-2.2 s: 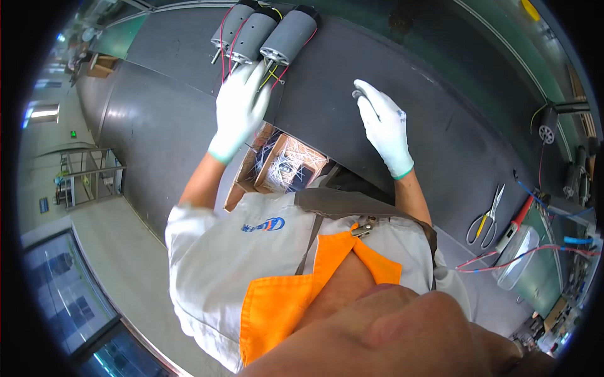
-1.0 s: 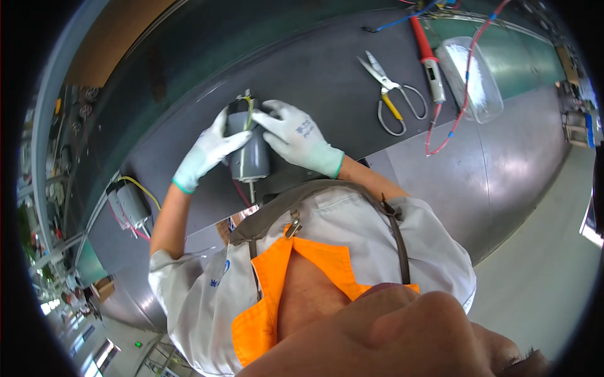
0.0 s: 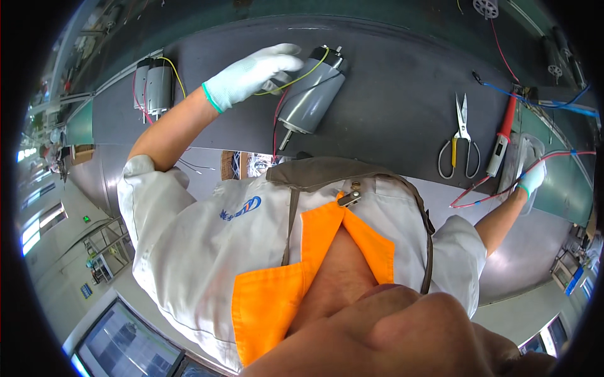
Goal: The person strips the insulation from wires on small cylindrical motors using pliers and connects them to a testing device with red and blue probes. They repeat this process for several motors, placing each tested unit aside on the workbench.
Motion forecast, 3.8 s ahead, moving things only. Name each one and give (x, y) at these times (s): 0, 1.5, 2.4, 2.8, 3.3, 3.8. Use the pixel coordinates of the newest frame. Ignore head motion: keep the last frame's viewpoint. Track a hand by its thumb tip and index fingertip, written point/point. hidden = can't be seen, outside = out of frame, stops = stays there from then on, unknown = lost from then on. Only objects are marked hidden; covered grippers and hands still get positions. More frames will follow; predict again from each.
gray cylindrical motor with wires: (313, 92) (309, 91) (308, 97) (315, 102) (322, 106) (326, 101)
white zip tie: hidden (406, 117) (315, 53) (331, 47) (338, 53) (353, 55)
left hand: (298, 66)/(295, 52) (318, 46)/(296, 62) (312, 50)/(313, 52) (323, 56)/(325, 53) (334, 62)/(337, 54) (322, 63)/(325, 51)
right hand: (539, 157)/(536, 157) (464, 114)/(454, 98) (332, 54)/(325, 44) (339, 48)/(340, 29) (343, 54)/(339, 39) (380, 44)/(377, 43)

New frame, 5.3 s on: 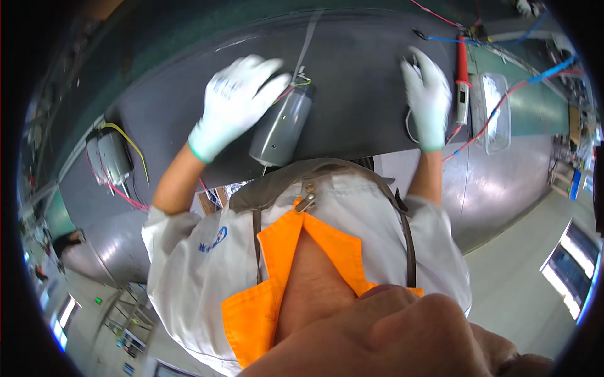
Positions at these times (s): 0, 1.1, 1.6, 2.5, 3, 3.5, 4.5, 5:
gray cylindrical motor with wires: (283, 124) (283, 124) (283, 124) outside hidden hidden hidden (207, 8)
scissors with yellow handle: (415, 94) (323, 94) (378, 82) stops
blue test lead with black clip: (421, 36) (421, 36) (421, 36) (427, 38) (341, 83) (313, 83) (304, 74) (289, 81)
white zip tie: (308, 42) (291, 58) hidden hidden hidden hidden hidden hidden
left hand: (281, 87)/(284, 74) (304, 36)/(312, 30) (237, 144)/(216, 112) (242, 82)/(260, 72) (271, 68)/(290, 60) (273, 67)/(290, 60) (272, 72)/(296, 61) (240, 77)/(262, 58)
right hand: (406, 65)/(411, 54) (328, 113)/(335, 78) (330, 106)/(331, 111) (475, 51)/(470, 41) (332, 96)/(321, 65) (315, 96)/(297, 54) (307, 88)/(294, 49) (456, 80)/(465, 75)

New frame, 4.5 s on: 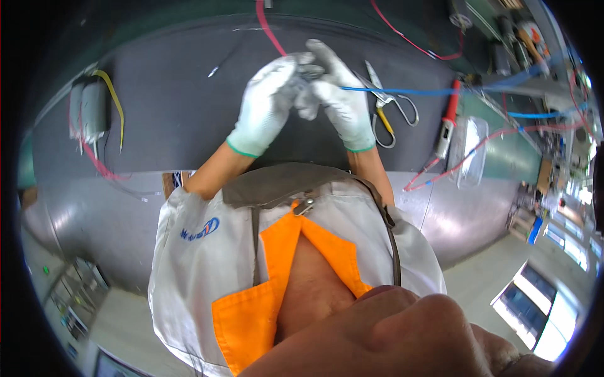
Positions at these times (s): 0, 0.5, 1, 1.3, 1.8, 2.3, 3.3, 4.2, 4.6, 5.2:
gray cylindrical motor with wires: outside outside outside outside outside outside (328, 13) (241, 105) (236, 107) (264, 124)
red test probe: (449, 120) (447, 109) (322, 33) (340, 40) (441, 106) stops
blue test lead with black clip: (313, 77) (296, 80) (273, 81) (291, 82) (305, 93) (428, 19) stops
left hand: (288, 66)/(312, 63) (257, 61)/(282, 50) (233, 64)/(258, 50) (252, 64)/(276, 55) (274, 62)/(294, 68) (220, 71)/(211, 50) (284, 54)/(281, 27) (240, 54)/(227, 93) (212, 67)/(206, 94) (254, 83)/(247, 92)
right hand: (319, 90)/(313, 51) (442, 116)/(451, 113) (348, 47)/(342, 32) (363, 57)/(365, 47) (349, 103)/(344, 76) outside (345, 50)/(345, 40) (167, 209)/(160, 199) (464, 123)/(456, 105) (476, 128)/(477, 128)

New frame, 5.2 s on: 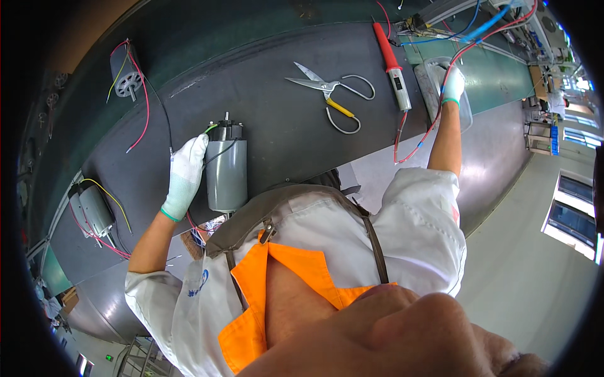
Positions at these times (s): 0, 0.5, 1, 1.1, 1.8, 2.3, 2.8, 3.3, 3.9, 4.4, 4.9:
gray cylindrical motor with wires: (226, 167) (226, 170) (212, 184) (211, 184) (222, 179) (233, 179) (240, 172) stops
scissors with yellow handle: (330, 91) (330, 91) (330, 91) (330, 91) (330, 91) (330, 91) (330, 91) (330, 91) (330, 91) (343, 129) (287, 143)
white zip tie: hidden (430, 97) (220, 155) (207, 153) (218, 119) (235, 121) (251, 122) (254, 103) (247, 118) (264, 82) (239, 94)
left hand: (204, 136)/(206, 143) (203, 131)/(197, 164) (200, 137)/(197, 171) (200, 137)/(197, 174) (214, 132)/(219, 130) (232, 126)/(233, 118) (233, 136)/(227, 115) (250, 137)/(247, 133) (245, 153)/(244, 141) (260, 107)/(264, 111) (232, 77)/(251, 84)
right hand: (445, 68)/(447, 67) (451, 68)/(448, 59) (242, 139)/(233, 134) (237, 159)/(225, 152) (231, 118)/(220, 106) (237, 121)/(226, 107) (264, 109)/(259, 108) (269, 75)/(259, 80) (227, 84)/(220, 94) (360, 156)/(357, 129) (305, 158)/(296, 117)

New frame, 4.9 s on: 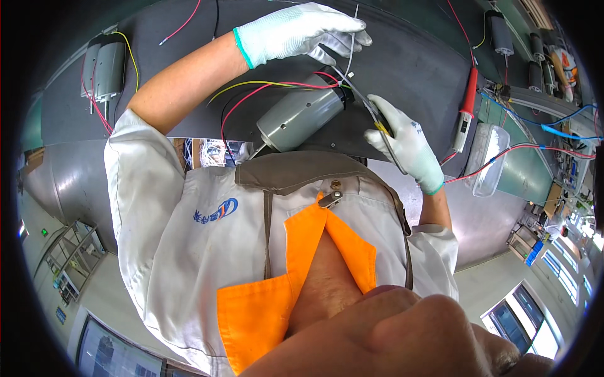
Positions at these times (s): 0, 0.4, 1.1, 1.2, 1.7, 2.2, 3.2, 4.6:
gray cylindrical motor with wires: (302, 114) (302, 114) outside outside outside outside hidden outside
scissors with yellow handle: (375, 115) (401, 113) (409, 111) stops
red test probe: (467, 109) (467, 109) (467, 109) (467, 109) (467, 109) (467, 109) (467, 109) (458, 94)
blue test lead with black clip: hidden hidden hidden hidden (480, 83) (375, 68) (345, 36) (328, 42)
white zip tie: (353, 42) (253, 74) hidden hidden hidden hidden hidden hidden
left hand: (363, 24)/(367, 42) (264, 53)/(277, 60) outside outside (317, 35)/(337, 41) (335, 21)/(354, 23) (322, 15)/(345, 23) (304, 14)/(328, 17)
right hand: (366, 136)/(378, 96) (389, 127)/(403, 102) (355, 0)/outside (399, 13)/(396, 1) (475, 77)/(472, 74) (378, 76)/(368, 40) (347, 47)/(350, 12) (452, 109)/(468, 95)

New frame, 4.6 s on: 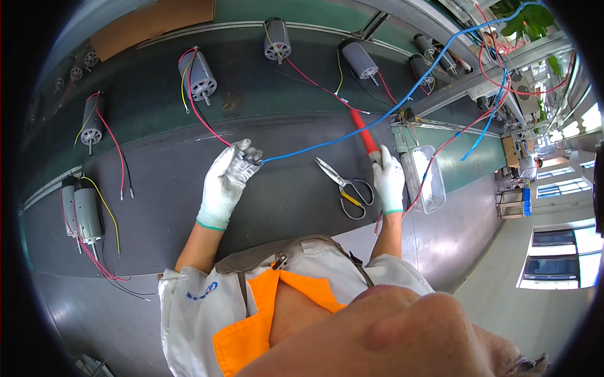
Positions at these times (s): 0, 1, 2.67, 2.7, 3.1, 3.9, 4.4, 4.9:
gray cylindrical motor with wires: (197, 75) (175, 87) (175, 87) (175, 87) (175, 87) (175, 87) (175, 87) hidden
gray cylindrical motor with wires: (277, 40) (260, 38) (240, 222) (240, 218) (239, 206) (245, 219) (243, 224) (239, 226)
red test probe: (369, 146) (386, 153) stops
blue test lead with black clip: (253, 161) hidden (361, 117) stops
left hand: (227, 148)/(245, 143) (253, 160)/(249, 134) (194, 175)/(225, 194) (198, 174)/(223, 199) (220, 166)/(208, 177) (231, 187)/(220, 194) (242, 185)/(226, 194) (235, 188)/(218, 206)
right hand: (369, 162)/(377, 143) (259, 61)/(270, 34) (216, 283)/(206, 278) (206, 289)/(197, 284) (272, 233)/(250, 220) (420, 157)/(417, 157) (429, 159)/(428, 158) (433, 157)/(430, 146)

